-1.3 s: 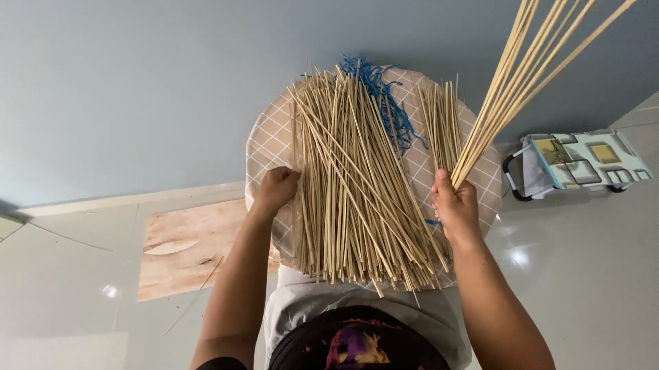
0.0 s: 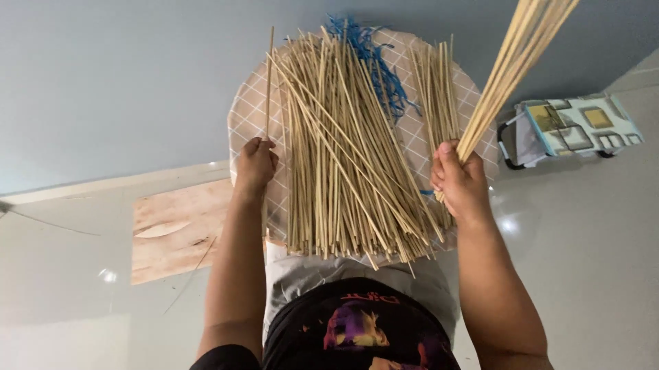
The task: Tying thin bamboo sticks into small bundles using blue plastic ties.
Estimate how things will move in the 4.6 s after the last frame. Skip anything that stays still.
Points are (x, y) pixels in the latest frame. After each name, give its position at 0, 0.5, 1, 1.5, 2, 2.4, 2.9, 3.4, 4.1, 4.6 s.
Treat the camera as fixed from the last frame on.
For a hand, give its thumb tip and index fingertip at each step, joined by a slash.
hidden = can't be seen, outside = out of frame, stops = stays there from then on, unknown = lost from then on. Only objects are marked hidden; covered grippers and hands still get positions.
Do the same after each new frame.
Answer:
bunch of thin bamboo sticks: (496, 92) (466, 59) (391, 47) (522, 68) (473, 78) (470, 67) (489, 82) (575, 88) (386, 82) (258, 117)
single bamboo stick: (268, 128) (261, 62) (360, 42) hidden hidden hidden hidden hidden hidden hidden
single thin bamboo stick: hidden hidden hidden hidden (297, 167) (266, 151) hidden hidden hidden hidden
left hand: (265, 143)/(274, 147) (271, 117)/(283, 125) (366, 100)/(379, 98) (289, 168)/(286, 169) (296, 181)/(291, 174) (267, 173)/(265, 171) (334, 177)/(342, 174) (281, 160)/(276, 158) (369, 179)/(332, 118) (338, 166)/(340, 180)
right hand: (445, 141)/(438, 161) (417, 129)/(400, 141) (370, 167)/(373, 179) (459, 105)/(452, 143) (424, 134)/(419, 164) (428, 129)/(422, 158) (401, 152)/(397, 141) (513, 91)/(502, 105) (371, 171)/(369, 156) (369, 227)/(356, 221)

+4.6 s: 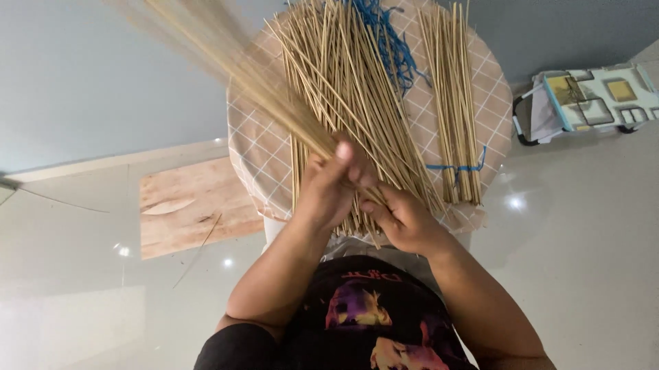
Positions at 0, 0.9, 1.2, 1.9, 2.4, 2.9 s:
bunch of thin bamboo sticks: (263, 95) (197, 150) (204, 136) (265, 96) (247, 168) (264, 164)
left hand: (345, 145)/(347, 161) (291, 153)/(311, 192) (302, 156)/(314, 193) (352, 270)/(345, 259) (359, 168)/(347, 163) (335, 147)/(322, 163)
right hand: (376, 209)/(362, 203) (377, 199)/(372, 192) (364, 219)/(376, 214) (388, 194)/(391, 205) (372, 171)/(382, 167) (394, 12)/(390, 7)

